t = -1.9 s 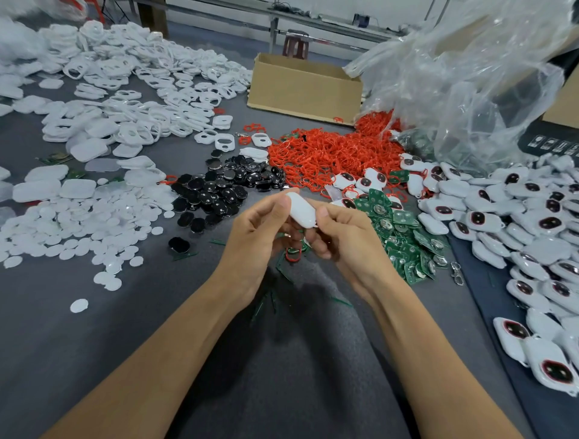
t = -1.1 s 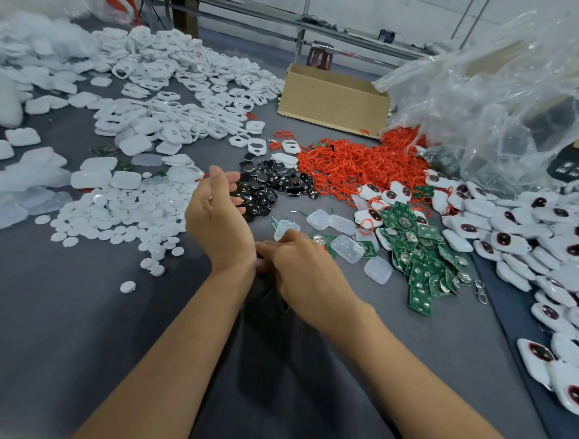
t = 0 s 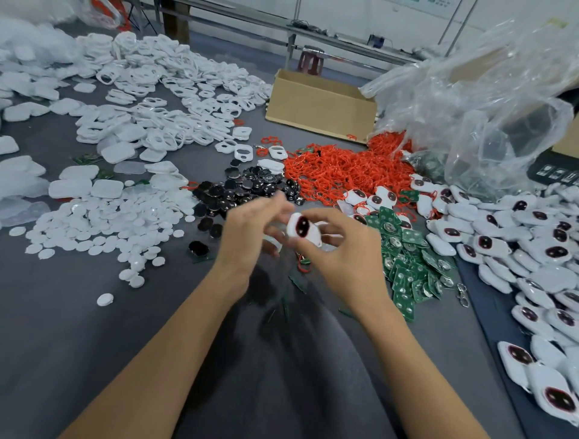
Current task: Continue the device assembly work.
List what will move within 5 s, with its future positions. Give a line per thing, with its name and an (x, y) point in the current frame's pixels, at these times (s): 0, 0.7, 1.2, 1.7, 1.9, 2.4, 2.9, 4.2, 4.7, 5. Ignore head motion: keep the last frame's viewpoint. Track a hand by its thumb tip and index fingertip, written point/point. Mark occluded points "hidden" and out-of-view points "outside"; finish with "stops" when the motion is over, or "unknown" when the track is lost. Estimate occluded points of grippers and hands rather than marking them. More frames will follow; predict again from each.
white device with red-rimmed black face: (304, 230) (316, 237) (309, 236) (316, 230) (320, 234) (317, 227) hidden hidden hidden hidden
white front shell with openings: (225, 147) (225, 147) (225, 147) (225, 147) (225, 147) (225, 147) (225, 147) (225, 147) (230, 145) (232, 136)
left hand: (280, 197)/(295, 212) (309, 234)/(316, 230) (305, 232)/(307, 222) (305, 232)/(312, 215) (313, 234)/(316, 217) (300, 215)/(309, 210) (283, 201)/(285, 196) (145, 146)/(147, 152) (223, 152)/(228, 142) (233, 143)/(227, 144)
right hand: (285, 238)/(294, 218) (315, 248)/(310, 230) (309, 248)/(306, 242) (315, 241)/(309, 230) (319, 246)/(311, 234) (312, 239)/(307, 229) (446, 235)/(483, 224) (332, 246)/(313, 235) (331, 249)/(312, 233) (332, 243)/(315, 230)

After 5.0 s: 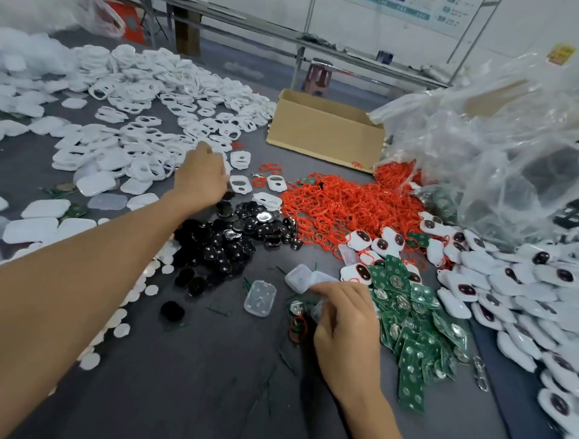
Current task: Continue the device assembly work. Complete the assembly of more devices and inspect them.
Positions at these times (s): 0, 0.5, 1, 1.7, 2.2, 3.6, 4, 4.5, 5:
white front shell with openings: (225, 167) (278, 281) (299, 300) (289, 308) (292, 306) (301, 314) (314, 312) (308, 323) (308, 325)
red plastic ring: hidden hidden hidden (311, 297) (318, 304) (341, 309) (324, 304) (317, 302) (313, 300)
left hand: (226, 174)/(220, 176) (296, 282)/(277, 248) (307, 305)/(325, 310) (313, 298)/(320, 308) (314, 304)/(324, 297) (320, 313)/(333, 300) (317, 318)/(325, 287) (312, 296)/(330, 310) (313, 302)/(330, 308)
right hand: (330, 309)/(311, 291) (373, 248)/(372, 241) (360, 255)/(376, 235) (313, 316)/(308, 293) (320, 309)/(323, 306) (339, 298)/(344, 297) (336, 298)/(336, 299) (327, 301)/(321, 299) (329, 304)/(322, 302)

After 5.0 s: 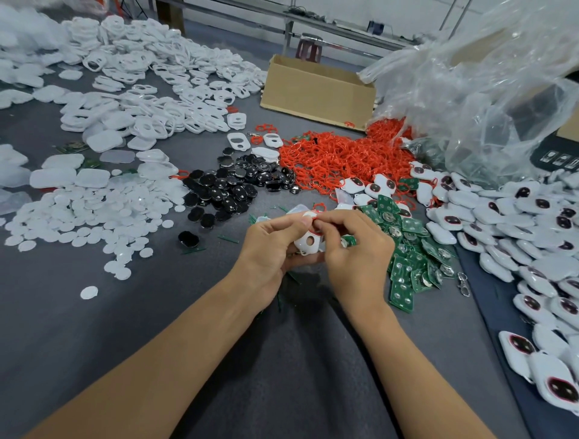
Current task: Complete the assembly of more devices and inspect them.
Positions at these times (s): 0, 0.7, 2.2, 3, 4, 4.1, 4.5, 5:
white front shell with openings: (308, 236) (302, 231) (308, 229) (290, 236) (298, 220) (299, 221) stops
red plastic ring: (311, 216) hidden (311, 216) hidden (297, 213) (298, 215) (297, 215) (300, 220)
left hand: (311, 219)/(326, 218) (304, 215)/(317, 212) (305, 213)/(319, 213) (293, 228)/(306, 239) (295, 213)/(307, 208) (298, 215)/(310, 210) (294, 215)/(299, 210) (301, 221)/(304, 213)
right hand: (326, 221)/(319, 218) (309, 227)/(307, 214) (314, 222)/(310, 207) (250, 189)/(235, 187) (315, 216)/(313, 211) (316, 215)/(314, 211) (302, 221)/(305, 213) (308, 219)/(302, 216)

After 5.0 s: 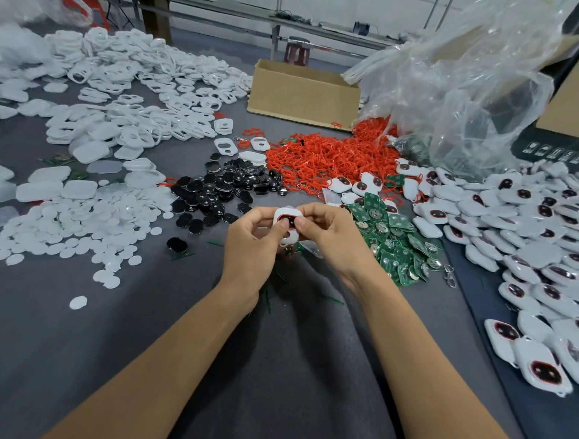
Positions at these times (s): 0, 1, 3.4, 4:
red plastic ring: (287, 221) (289, 209) (278, 222) hidden
glossy black lens: (287, 222) (289, 209) (278, 223) (285, 227)
small white round button: hidden hidden (253, 183) (299, 231)
left hand: (287, 222)/(290, 214) (281, 205)/(294, 208) (285, 221)/(288, 216) (295, 227)/(295, 223)
right hand: (294, 220)/(289, 217) (296, 209)/(286, 214) (252, 187)/(251, 180) (299, 236)/(296, 227)

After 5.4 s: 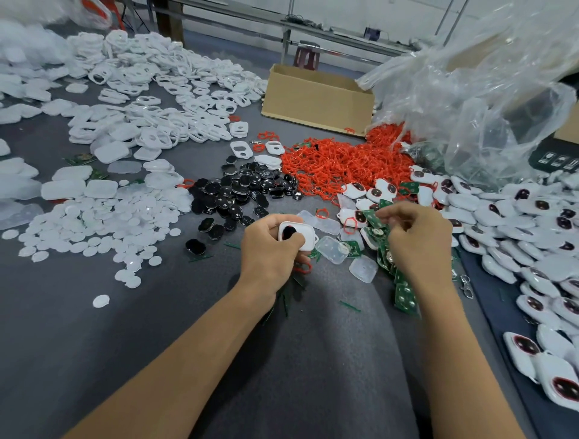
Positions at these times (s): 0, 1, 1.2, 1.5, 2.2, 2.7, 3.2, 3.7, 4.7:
white front shell with openings: (298, 236) (298, 233) (299, 233) (300, 234) (311, 236) (312, 240) (314, 240) (314, 239) (310, 238)
glossy black lens: (289, 234) (289, 231) (290, 231) (291, 232) (304, 236) stops
translucent plastic insert: (332, 250) (338, 227) (356, 221) (349, 215) (311, 234) (313, 239) (317, 237) (321, 232) (311, 233)
left hand: (296, 242)/(303, 225) (296, 235)/(302, 223) (296, 235)/(303, 221) (298, 236)/(304, 223) (323, 254)/(318, 224) (301, 221)/(323, 227) (301, 221)/(325, 225) (301, 223)/(321, 229) (297, 224)/(317, 225)
right hand: (396, 222)/(374, 214) (345, 230)/(346, 229) (359, 220)/(358, 218) (346, 225)/(347, 213) (320, 232)/(319, 222) (323, 230)/(315, 223) (330, 226)/(326, 213) (336, 218)/(334, 208) (323, 221)/(324, 208)

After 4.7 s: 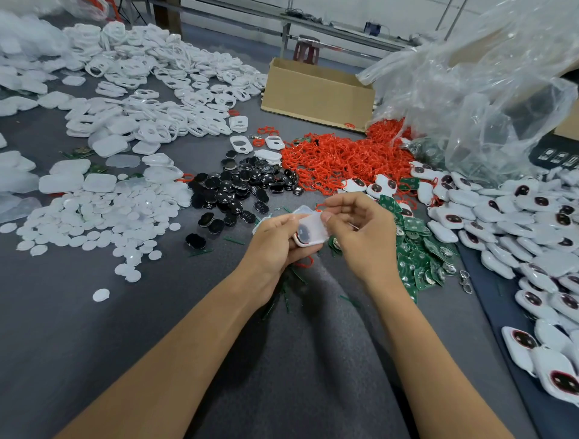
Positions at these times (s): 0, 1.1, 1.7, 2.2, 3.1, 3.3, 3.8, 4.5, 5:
white front shell with openings: (310, 233) (307, 232) (306, 231) (299, 227) (298, 228) (302, 230) (311, 237) (316, 233) (319, 229)
glossy black lens: (303, 234) (299, 231) (299, 228) (290, 226) (289, 226) (293, 227) hidden hidden hidden
translucent plastic insert: (312, 228) (307, 230) (306, 229) (299, 227) (298, 228) (302, 230) (308, 237) (315, 237) (315, 231)
green circuit board: hidden hidden hidden hidden hidden (379, 236) (319, 233) (319, 228) (322, 223)
left hand: (298, 219)/(318, 220) (308, 233)/(319, 219) (309, 236)/(315, 222) (300, 229)/(307, 221) (296, 230)/(304, 224) (306, 224)/(308, 224) (297, 208)/(325, 227) (314, 229)/(323, 222) (314, 233)/(330, 217)
right hand: (323, 216)/(325, 203) (319, 220)/(318, 203) (314, 230)/(314, 221) (334, 210)/(323, 209) (371, 249)/(392, 252) (361, 237)/(380, 235) (313, 243)/(312, 219) (323, 232)/(321, 218) (329, 226)/(329, 220)

